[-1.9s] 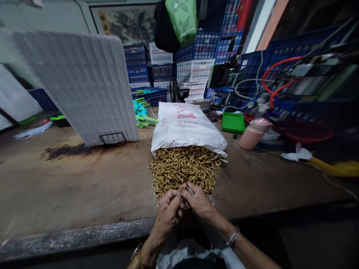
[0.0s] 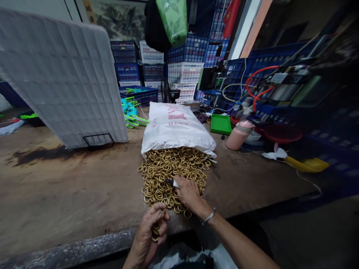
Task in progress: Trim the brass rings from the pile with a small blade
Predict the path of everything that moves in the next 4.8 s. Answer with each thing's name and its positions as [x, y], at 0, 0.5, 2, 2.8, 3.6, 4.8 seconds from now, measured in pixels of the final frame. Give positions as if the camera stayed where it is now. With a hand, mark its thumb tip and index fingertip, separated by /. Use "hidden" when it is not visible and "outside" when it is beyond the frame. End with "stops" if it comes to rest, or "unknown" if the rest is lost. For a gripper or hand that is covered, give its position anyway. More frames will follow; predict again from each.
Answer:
small blade with white-wrapped handle: [173, 183] [179, 193] [172, 207] [176, 205] [159, 203] [180, 211]
brass ring: hidden [170, 197] [163, 206] [168, 255] hidden hidden
left hand: [161, 211]/[164, 208] [164, 198]/[164, 199] [164, 204]/[164, 209] [171, 250]/[168, 262] [175, 241]/[175, 242] [170, 220]/[171, 226]
right hand: [179, 186]/[175, 183] [175, 195]/[175, 199] [178, 213]/[172, 213] [184, 213]/[176, 209] [170, 205]/[165, 200] [173, 215]/[173, 218]

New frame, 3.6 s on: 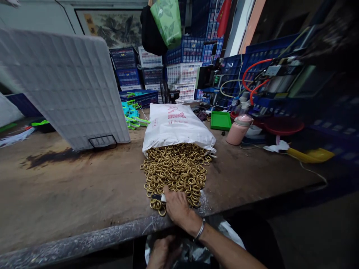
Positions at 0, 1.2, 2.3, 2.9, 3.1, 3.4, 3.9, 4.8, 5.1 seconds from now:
small blade with white-wrapped handle: [160, 197] [180, 202] [170, 210] [157, 207] [159, 203] [161, 203] [170, 205] [167, 217] [167, 210]
brass ring: hidden [170, 210] [164, 228] [140, 244] [145, 236] hidden hidden hidden hidden
brass ring: hidden hidden hidden hidden hidden [157, 209] [161, 209] [160, 218] [150, 227]
left hand: [178, 233]/[177, 234] [170, 210]/[172, 216] [160, 225]/[162, 236] [144, 223]/[146, 225] [147, 215]/[149, 220] [156, 207]/[155, 205] [161, 210]/[163, 213] [160, 217]/[161, 226] [149, 228]/[152, 235]
right hand: [171, 198]/[166, 195] [174, 206]/[174, 210] [178, 215]/[172, 211] [162, 211]/[161, 204] [163, 207]/[162, 201] [166, 208]/[162, 203] [162, 205]/[166, 212] [176, 223]/[168, 218] [171, 214]/[169, 209]

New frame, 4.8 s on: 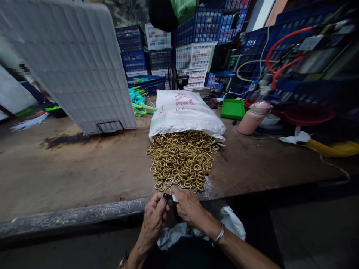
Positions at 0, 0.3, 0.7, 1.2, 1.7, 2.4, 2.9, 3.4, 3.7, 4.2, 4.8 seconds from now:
small blade with white-wrapped handle: [172, 197] [171, 191] [167, 190] [175, 189] [175, 190] [168, 199] [160, 181] [170, 174] [175, 177] [176, 179] [175, 182]
brass ring: [165, 197] [156, 204] [148, 218] hidden hidden hidden hidden hidden hidden hidden hidden
brass ring: hidden hidden hidden [164, 192] [165, 193] [159, 198] [151, 207] hidden hidden hidden hidden
brass ring: hidden hidden hidden hidden hidden hidden hidden [164, 179] [164, 183] [167, 191] [165, 188]
left hand: [165, 197]/[165, 205] [155, 204]/[157, 211] [151, 200]/[153, 200] [165, 195]/[167, 200] [167, 195]/[168, 203] [162, 196]/[161, 205] [148, 201]/[153, 206] [151, 189]/[153, 193] [158, 183]/[159, 182] [167, 193]/[170, 190] [164, 187]/[167, 197]
right hand: [180, 204]/[173, 198] [176, 195]/[173, 191] [172, 193]/[170, 188] [167, 191]/[169, 194] [168, 189]/[169, 196] [176, 202]/[169, 197] [167, 184]/[164, 179] [167, 176]/[166, 179] [167, 177]/[170, 184] [171, 183]/[172, 191] [168, 181]/[169, 191]

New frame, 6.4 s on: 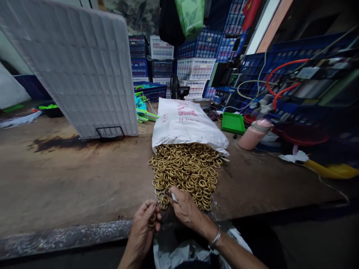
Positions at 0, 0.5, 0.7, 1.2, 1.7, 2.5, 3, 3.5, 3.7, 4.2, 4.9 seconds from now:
small blade with white-wrapped handle: [173, 197] [179, 197] [180, 198] [181, 200] [171, 210] [164, 205] [178, 192] [180, 199] [178, 206] [179, 198] [169, 208]
brass ring: [165, 201] [168, 206] [170, 206] [170, 206] [165, 209] [145, 215] hidden hidden hidden hidden hidden
left hand: [155, 204]/[156, 205] [166, 203]/[166, 206] [168, 204]/[168, 208] [169, 205]/[170, 215] [167, 207]/[167, 213] [145, 211]/[147, 209] [157, 207]/[158, 205] [167, 212]/[170, 212] [170, 210]/[172, 212] [168, 207]/[171, 217] [165, 211]/[164, 219]
right hand: [173, 199]/[169, 200] [170, 198]/[173, 211] [172, 199]/[174, 208] [173, 199]/[173, 208] [179, 217]/[170, 215] [172, 209]/[166, 204] [170, 200]/[172, 203] [172, 202]/[173, 207] [169, 203]/[170, 210] [170, 200]/[173, 216] [179, 214]/[172, 210]

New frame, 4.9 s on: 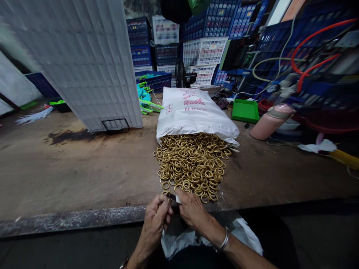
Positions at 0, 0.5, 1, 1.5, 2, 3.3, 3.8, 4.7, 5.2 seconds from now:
small blade with white-wrapped handle: [174, 197] [168, 195] [177, 190] [180, 188] [183, 188] [163, 193] [170, 204] [215, 217] [225, 215]
brass ring: [168, 198] [150, 206] hidden hidden hidden hidden hidden hidden hidden
brass ring: hidden hidden hidden hidden hidden hidden hidden [204, 216] [216, 214]
left hand: [169, 200]/[168, 208] [148, 200]/[151, 202] [159, 199]/[161, 201] [169, 200]/[174, 200] [170, 197]/[171, 203] unknown
right hand: [184, 203]/[177, 199] [174, 197]/[170, 191] [175, 192]/[174, 194] [172, 191]/[173, 199] [176, 190]/[177, 200] [169, 198]/[168, 186] [180, 213]/[172, 202] [207, 216]/[204, 215] [217, 210]/[219, 221]

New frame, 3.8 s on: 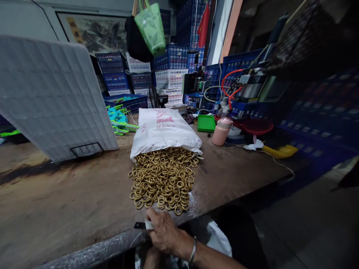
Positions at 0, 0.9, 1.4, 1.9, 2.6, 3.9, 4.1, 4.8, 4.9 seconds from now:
small blade with white-wrapped handle: [145, 226] [184, 226] [193, 221] [193, 221] [181, 216] [167, 191] [170, 194] [170, 199] [173, 197]
brass ring: hidden [174, 227] [184, 223] [183, 220] [180, 230] hidden hidden hidden hidden
right hand: [154, 233]/[147, 223] [176, 227]/[175, 227] [185, 218]/[188, 229] [189, 223]/[184, 223] [189, 220]/[180, 216] [163, 192]/[161, 197] [162, 195]/[164, 205] [163, 199]/[165, 206] [164, 198]/[166, 205]

